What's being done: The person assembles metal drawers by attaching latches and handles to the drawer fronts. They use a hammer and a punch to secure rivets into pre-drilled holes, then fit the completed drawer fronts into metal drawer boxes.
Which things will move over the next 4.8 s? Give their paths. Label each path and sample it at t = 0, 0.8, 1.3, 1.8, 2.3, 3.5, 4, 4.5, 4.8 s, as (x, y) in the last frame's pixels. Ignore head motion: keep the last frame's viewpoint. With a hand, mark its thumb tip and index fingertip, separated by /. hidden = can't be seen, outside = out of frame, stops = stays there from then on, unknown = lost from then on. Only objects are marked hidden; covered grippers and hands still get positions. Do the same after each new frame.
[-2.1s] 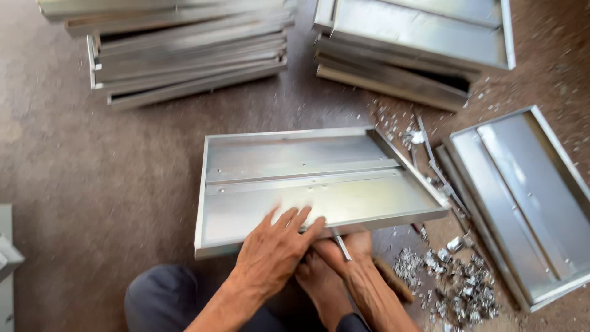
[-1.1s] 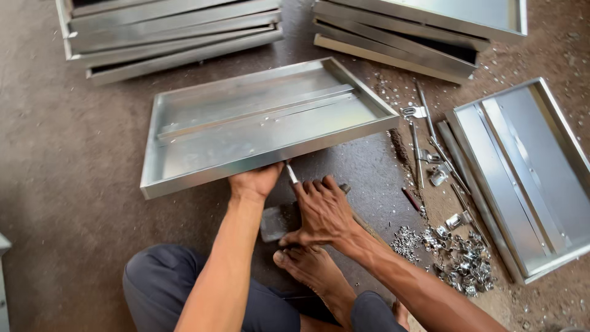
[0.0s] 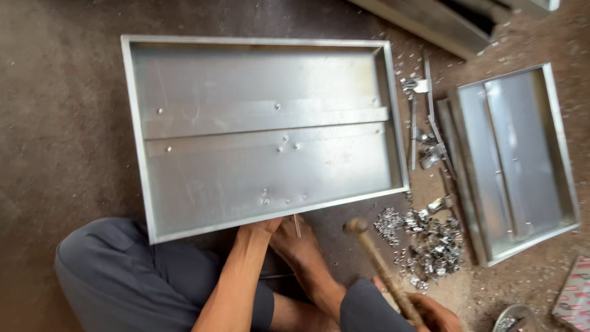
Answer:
metal drawer front with latch fitted: (267, 134) (268, 130) (271, 146) (306, 125) (313, 118) (328, 131) (395, 70) outside outside
wooden-handled hammer: (383, 269) (376, 220) (371, 184) (404, 132) (398, 127) (512, 296) (364, 228) (349, 193) (350, 197)
left hand: (250, 167)/(269, 155) (255, 167)/(271, 159) (258, 170)/(272, 165) (280, 171)/(293, 167) (314, 211)/(325, 183) (281, 186)/(323, 159) (324, 108)/(342, 93) outside outside
right hand: (406, 285)/(413, 279) (361, 228)/(361, 247) (369, 230)/(365, 239) (375, 195)/(390, 185) (375, 195)/(391, 179) (373, 228)/(365, 233) (305, 223)/(306, 214) (364, 219)/(366, 215) (426, 201)/(427, 195)

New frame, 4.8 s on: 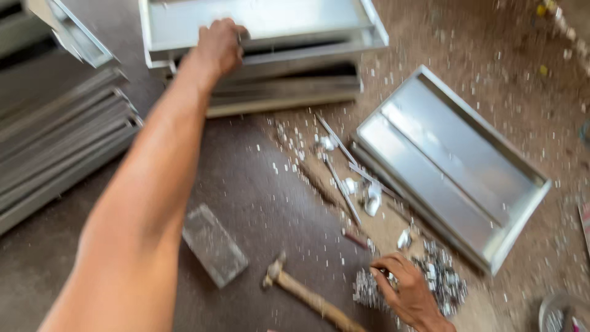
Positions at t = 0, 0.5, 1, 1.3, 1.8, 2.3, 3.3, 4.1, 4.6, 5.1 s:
metal drawer front with latch fitted: (258, 18) (209, 38) (209, 38) (209, 38) hidden hidden hidden hidden hidden hidden
metal drawer front without latch: (452, 166) (440, 158) (390, 162) (91, 271) (162, 287) (189, 288) (168, 266) stops
wooden-handled hammer: (309, 297) (309, 297) (309, 297) (309, 297) (309, 297) (309, 297) (309, 297) (309, 297) (309, 297) (326, 327)
rectangular steel block: (214, 245) (214, 245) (227, 272) outside outside hidden hidden hidden hidden hidden
small metal bolt bracket: hidden hidden hidden hidden hidden hidden hidden (376, 322) (356, 317) (280, 327)
left hand: (241, 41)/(244, 32) (219, 209)/(147, 189) outside/(185, 278) outside outside outside outside/(400, 316) outside/(399, 317) outside/(378, 304) (305, 331)/(302, 324)
right hand: (374, 269)/(374, 261) (399, 198)/(406, 192) outside outside outside outside/(273, 329) (422, 329)/(425, 316) (426, 326)/(421, 320) (450, 315)/(450, 318) outside

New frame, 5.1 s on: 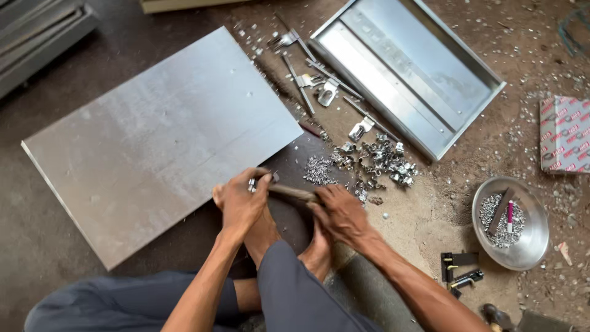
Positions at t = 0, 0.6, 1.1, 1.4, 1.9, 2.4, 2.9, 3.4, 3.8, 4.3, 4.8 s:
metal drawer front without latch: (166, 143) (166, 143) (166, 143) (166, 143) (166, 143) (163, 142) (139, 153) stops
wooden-handled hammer: (295, 194) (317, 198) (326, 211) (325, 214) (319, 230) stops
latch bolt rod with hasp: (301, 82) (301, 82) (301, 82) (301, 82) (301, 82) (305, 93) (321, 93) (254, 152) (243, 183) (236, 222) (229, 149)
small metal bolt bracket: (253, 184) (285, 177) (250, 179) (223, 181) (166, 185) (162, 171) (175, 186) (187, 182) (231, 195) (224, 240) (209, 135)
small metal bolt bracket: hidden hidden hidden hidden hidden (144, 169) (144, 169) (144, 169) (143, 171) (171, 179) (184, 165)
left hand: (269, 176)/(268, 173) (278, 171)/(273, 176) (280, 173)/(276, 174) (260, 163)/(257, 160) (174, 177)/(158, 161) (80, 194)/(74, 201) (166, 190)/(157, 179) (176, 190)/(169, 180) (146, 177)/(136, 162) (173, 195)/(176, 189) (201, 187)/(193, 177)
right hand: (311, 205)/(318, 193) (331, 223)/(328, 214) (341, 232)/(343, 218) (352, 208)/(357, 206) (309, 88)/(326, 90) (308, 97)/(305, 83) (299, 114)/(303, 108) (236, 178)/(236, 185) (242, 185)/(237, 191) (231, 207)/(243, 221) (228, 167)/(216, 165)

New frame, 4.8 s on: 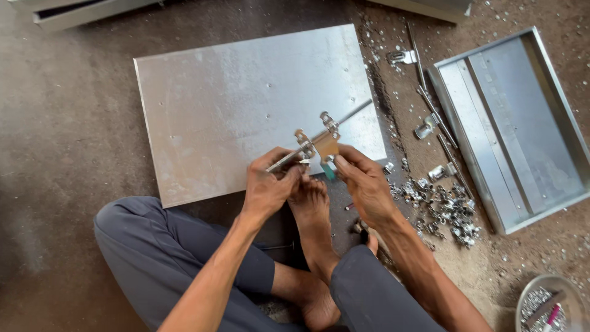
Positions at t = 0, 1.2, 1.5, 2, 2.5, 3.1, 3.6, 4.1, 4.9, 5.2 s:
latch bolt rod with hasp: (322, 140) (277, 158) (277, 161) (286, 162) (288, 165) (284, 164) (283, 164) (282, 164) (283, 168) (283, 173)
small metal bolt bracket: (329, 124) (274, 143) (273, 146) (275, 136) stops
small metal bolt bracket: (304, 144) (276, 169) (279, 176) stops
short red pencil: (353, 205) (353, 205) (353, 205) (353, 205) (354, 169) (303, 176) (292, 179) (299, 178) (283, 134) (273, 138)
left hand: (302, 169)/(298, 156) (271, 177)/(269, 165) (276, 145)/(261, 132) (283, 154)/(264, 120) (295, 181)/(283, 129) (296, 179)/(280, 129) (295, 180)/(280, 130) (296, 179)/(280, 130) (285, 177)/(280, 135) (285, 176)/(280, 134)
right hand: (339, 162)/(325, 154) (310, 163)/(296, 149) (308, 164)/(294, 150) (357, 196)/(351, 182) (350, 179)/(349, 169) (308, 184)/(304, 172) (301, 186)/(295, 176) (299, 175)/(296, 169) (292, 138)/(288, 133) (284, 143)/(278, 136)

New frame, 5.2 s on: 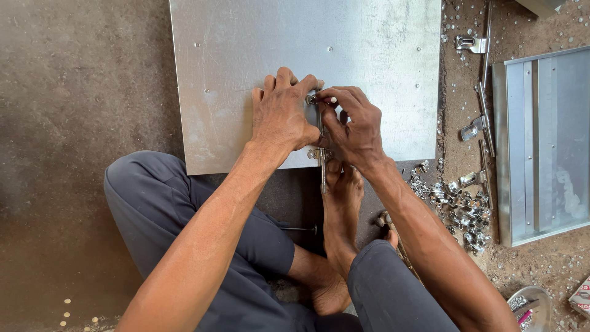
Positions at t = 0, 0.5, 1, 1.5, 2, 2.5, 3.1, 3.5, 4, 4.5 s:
metal drawer front without latch: (306, 69) (306, 69) (306, 69) (306, 69) (306, 69) (306, 69) (306, 69) (315, 71) (331, 70) (324, 78)
latch bolt rod with hasp: (323, 143) (324, 139) (332, 140) (327, 136) (324, 136) (327, 134) (282, 175) (295, 173) (295, 173) hidden
small metal bolt bracket: (318, 154) (318, 154) (318, 154) hidden hidden hidden (310, 180) (288, 188) (288, 188) hidden
small metal latch staple plate: (353, 139) (353, 139) (353, 139) (351, 139) (348, 138) (349, 138) (370, 159) hidden hidden hidden
short red pencil: (325, 100) (385, 148) (373, 148) (370, 153) (371, 147) (401, 159) (388, 163) (379, 166) stops
left hand: (313, 140)/(319, 88) (319, 148)/(317, 89) (321, 135)/(319, 82) (343, 151)/(346, 131) (344, 153)/(343, 133) (346, 153)/(339, 113) (289, 200)/(311, 177) (264, 142)/(273, 146) (264, 132)/(269, 145) (277, 160)/(280, 155)
right hand: (326, 104)/(322, 93) (388, 145)/(378, 141) (368, 155)/(355, 154) (367, 154)/(370, 145) (364, 150)/(365, 140) (379, 165)/(380, 154) (380, 167)/(385, 161) (421, 139)/(406, 146) (440, 126)/(435, 141) (416, 146)/(411, 154)

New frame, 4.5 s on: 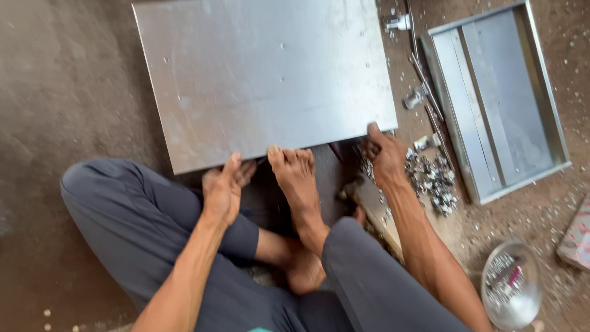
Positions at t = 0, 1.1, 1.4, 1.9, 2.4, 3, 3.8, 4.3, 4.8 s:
metal drawer front without latch: (265, 76) (262, 61) stops
wooden-handled hammer: (373, 217) (374, 160) (352, 155) (368, 154) (351, 144) (375, 151) (364, 134) (393, 152) (396, 163)
round-headed steel punch: hidden (286, 121) (276, 113) (295, 109) (302, 112) (318, 90) (319, 92) (322, 102) (328, 100)
left hand: (243, 158)/(247, 155) (279, 130)/(285, 114) (281, 124)/(284, 113) (290, 122)/(292, 113) (299, 118)/(298, 111) (317, 105)/(317, 96) (311, 102)/(316, 92) (316, 114)/(320, 102) (315, 111)/(322, 100)
right hand: (370, 124)/(369, 133) (387, 213)/(386, 189) (375, 200)/(377, 177) (377, 203)/(381, 183) (377, 193)/(378, 180) (381, 195)/(382, 181) (384, 179)/(383, 174) (397, 200)/(398, 182) (393, 194)/(390, 192)

